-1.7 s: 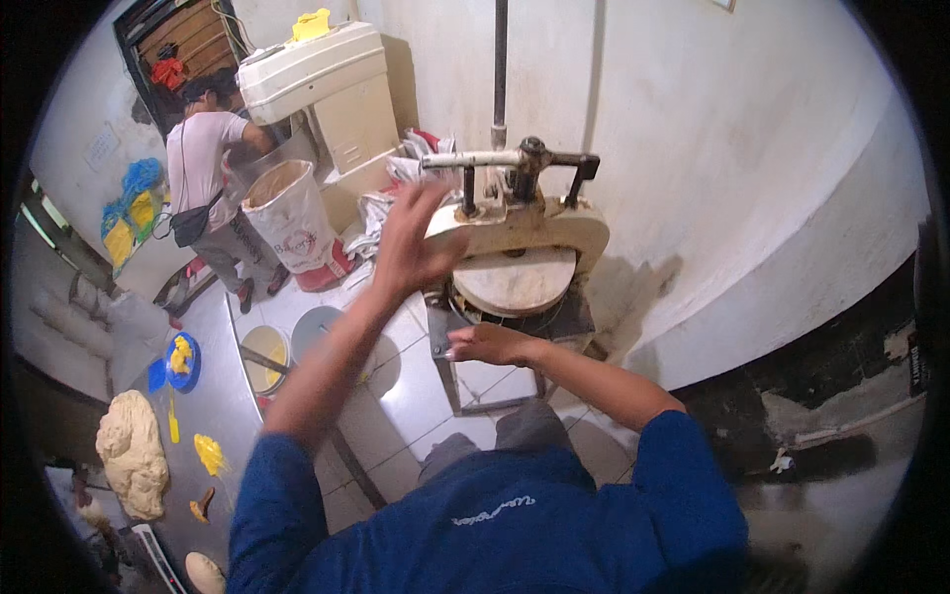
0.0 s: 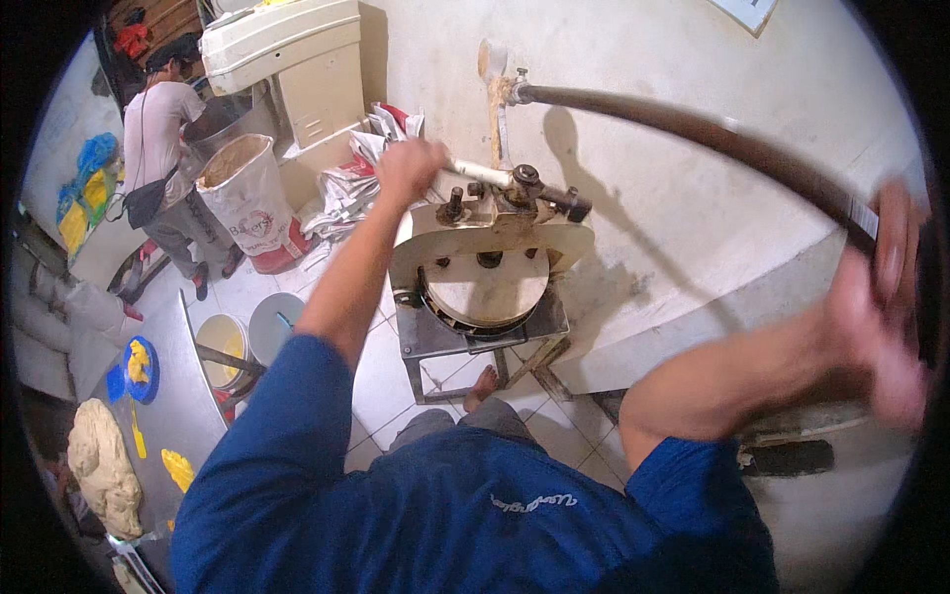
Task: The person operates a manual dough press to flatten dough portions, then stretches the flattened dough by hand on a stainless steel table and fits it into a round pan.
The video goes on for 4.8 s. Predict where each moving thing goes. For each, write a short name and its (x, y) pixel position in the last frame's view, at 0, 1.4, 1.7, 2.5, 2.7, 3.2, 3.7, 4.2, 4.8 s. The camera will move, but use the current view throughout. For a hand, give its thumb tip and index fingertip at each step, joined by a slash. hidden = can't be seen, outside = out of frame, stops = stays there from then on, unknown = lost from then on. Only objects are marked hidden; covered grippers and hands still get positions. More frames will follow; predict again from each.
long dark press lever: (712, 135) (670, 147) (528, 21) (496, 35) stops
short white press handle: (472, 171) (479, 143) (497, 154) (471, 165) (487, 164) (458, 153) stops
round metal pan with handle: (484, 301) (484, 301) (484, 301) (484, 301) (484, 301) (492, 298) (509, 382) (481, 426) (450, 469)
dough disc cut into segments: hidden hidden hidden (444, 320) (444, 320) (485, 318) (507, 385) (482, 426) (457, 469)
left hand: (433, 149)/(418, 161) (468, 237)/(436, 176) (541, 137)/(519, 146) (445, 206)/(437, 183) (465, 208)/(445, 182) (465, 265)/(444, 184) outside (476, 576)/outside (555, 523)/(558, 561)

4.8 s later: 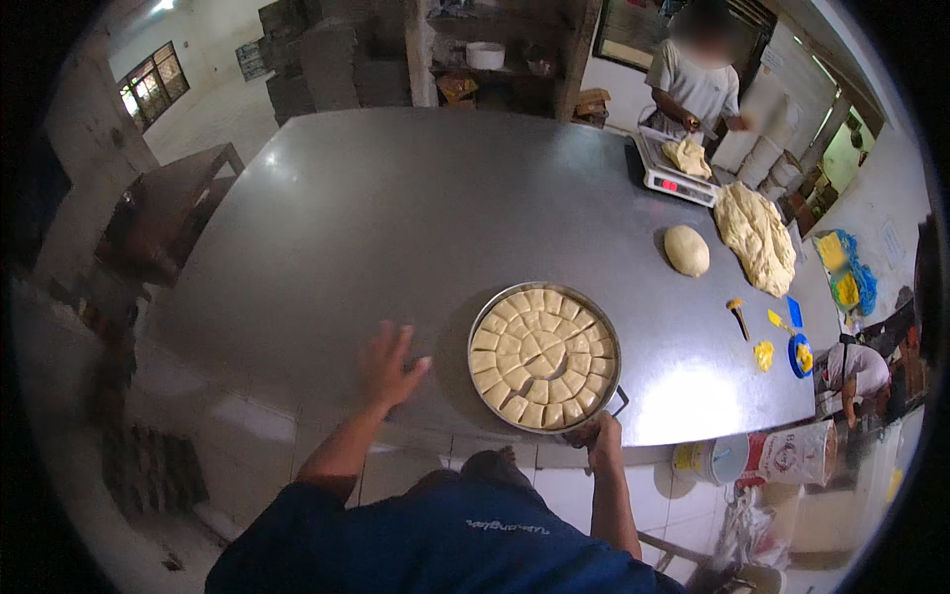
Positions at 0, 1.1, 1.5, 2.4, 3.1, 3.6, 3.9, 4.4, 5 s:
round metal pan with handle: (543, 358) (511, 198) (411, 134) (410, 134) (468, 91) (494, 209) (460, 216) stops
dough disc cut into segments: (542, 358) (527, 203) hidden hidden (394, 117) stops
left hand: (423, 362)/(402, 327) (355, 258)/(323, 232) (354, 242)/(324, 217) (351, 235)/(323, 210) (351, 232)/(323, 207) (344, 211)/(325, 190) (324, 185)/(309, 170) (326, 239)/(317, 218) (330, 221)/(314, 212)
right hand: (598, 414)/(591, 417) (555, 140)/(561, 140) (386, 160)/(399, 157) (384, 168)/(396, 165) (463, 95)/(484, 102) (526, 241)/(514, 246) (455, 292)/(475, 304) (404, 306)/(440, 281) (567, 332)/(611, 339)

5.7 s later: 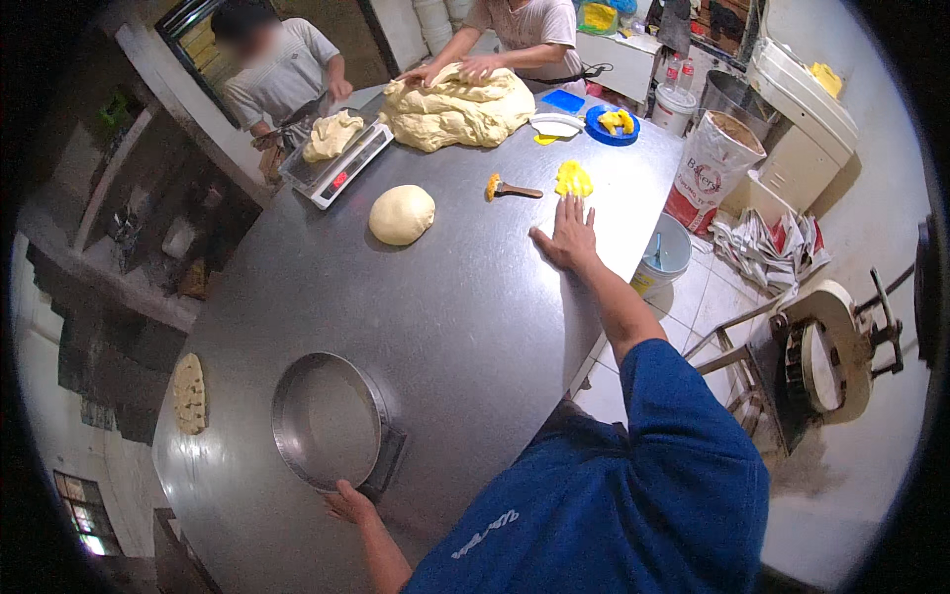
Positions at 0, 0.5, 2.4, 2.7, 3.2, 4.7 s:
smooth round dough portion: (401, 214) (401, 214) (478, 347) (485, 383) (474, 374) (475, 365)
left hand: (342, 481)/(321, 485) (370, 489)/(356, 503) (376, 436)/(335, 415) (491, 339)/(461, 276) (511, 414)/(505, 342) (491, 369)/(450, 319)
right hand: (536, 230)/(568, 197) (475, 252)/(492, 215) (503, 315)/(501, 316) (446, 371)/(425, 332) (456, 422)/(431, 387) (483, 334)/(483, 289)

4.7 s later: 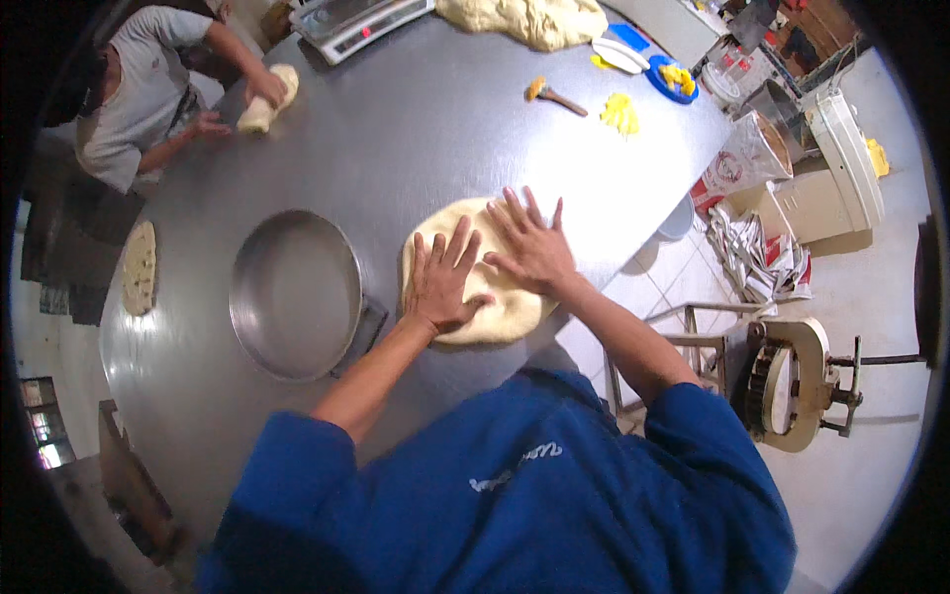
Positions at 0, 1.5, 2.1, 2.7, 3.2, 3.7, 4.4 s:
smooth round dough portion: (478, 270) (492, 265) (486, 274) (458, 196) (481, 285) (485, 271) (485, 269)
right hand: (494, 238)/(506, 189) (488, 202)/(504, 189) (486, 243)/(504, 225) (517, 232)/(520, 214) (481, 243)/(491, 196) (485, 248)/(508, 202) (457, 321)/(462, 265)

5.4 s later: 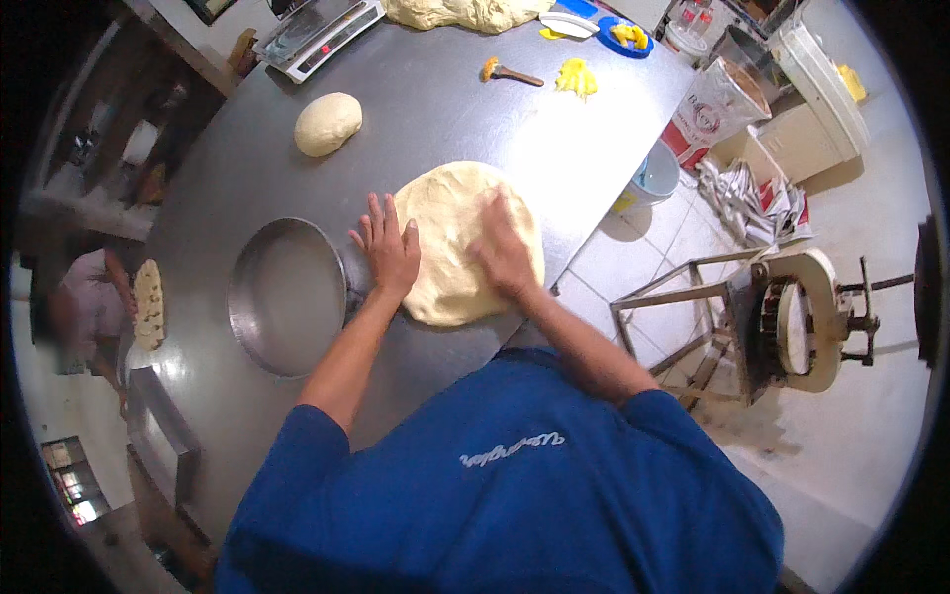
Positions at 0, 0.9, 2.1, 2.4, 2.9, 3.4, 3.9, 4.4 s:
round metal pan with handle: (289, 297) (289, 297) (302, 314) (341, 328) (343, 339) (337, 329) stops
smooth round dough portion: (465, 244) (459, 241) (536, 214) (313, 275) (358, 336) (335, 323) (342, 308) (343, 319)
left hand: (414, 226)/(387, 198) (422, 254)/(363, 249) (310, 377)/(281, 371) (317, 381)/(305, 375) (301, 367)/(297, 357) (343, 355)/(301, 336) (408, 359)/(372, 317) (407, 384)/(364, 321)
right hand: (474, 236)/(482, 197) (448, 206)/(452, 179) (577, 173)/(568, 160) (317, 298)/(284, 263) (334, 381)/(306, 352) (308, 315)/(296, 283) (329, 312)/(312, 285) (295, 339)/(294, 293)

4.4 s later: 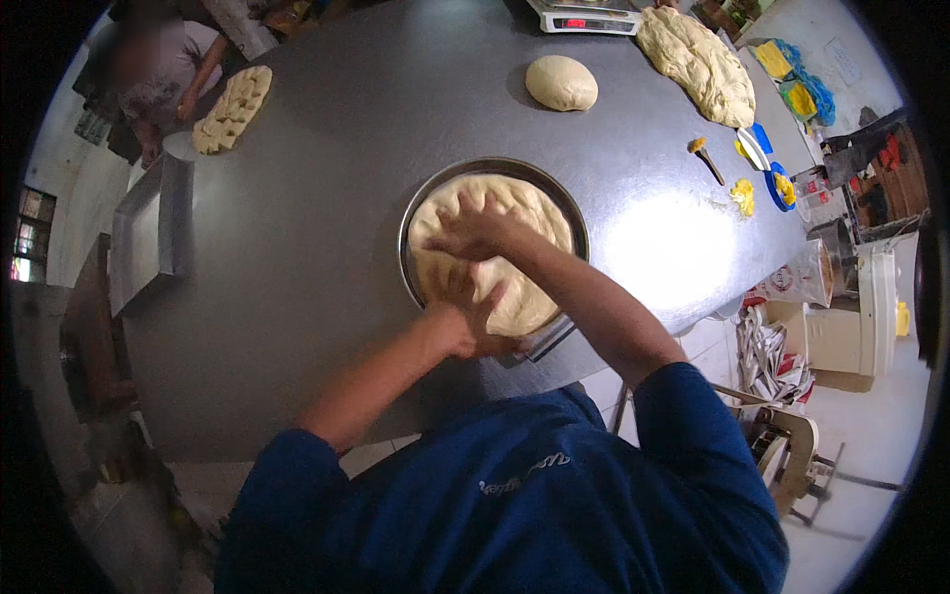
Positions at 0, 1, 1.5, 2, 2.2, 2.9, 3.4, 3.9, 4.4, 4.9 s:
smooth round dough portion: (491, 255) (495, 265) (498, 266) (498, 268) (495, 268) (497, 274) (499, 275) (498, 270) (502, 264) (506, 266)
left hand: (529, 353)/(507, 270) (502, 335)/(478, 258) (525, 227)/(505, 193) (568, 285)/(576, 245) (559, 297)/(572, 264) (541, 326)/(568, 285) (420, 254)/(412, 223) (416, 233)/(420, 210) (437, 239)/(429, 199) (541, 365)/(540, 299)
right hand: (422, 241)/(439, 197) (464, 232)/(468, 197) (519, 205)/(520, 205) (622, 265)/(612, 249) (614, 260)/(603, 245) (577, 228)/(583, 215) (476, 324)/(456, 287) (434, 281)/(423, 243) (493, 198)/(502, 187) (504, 214)/(504, 200)

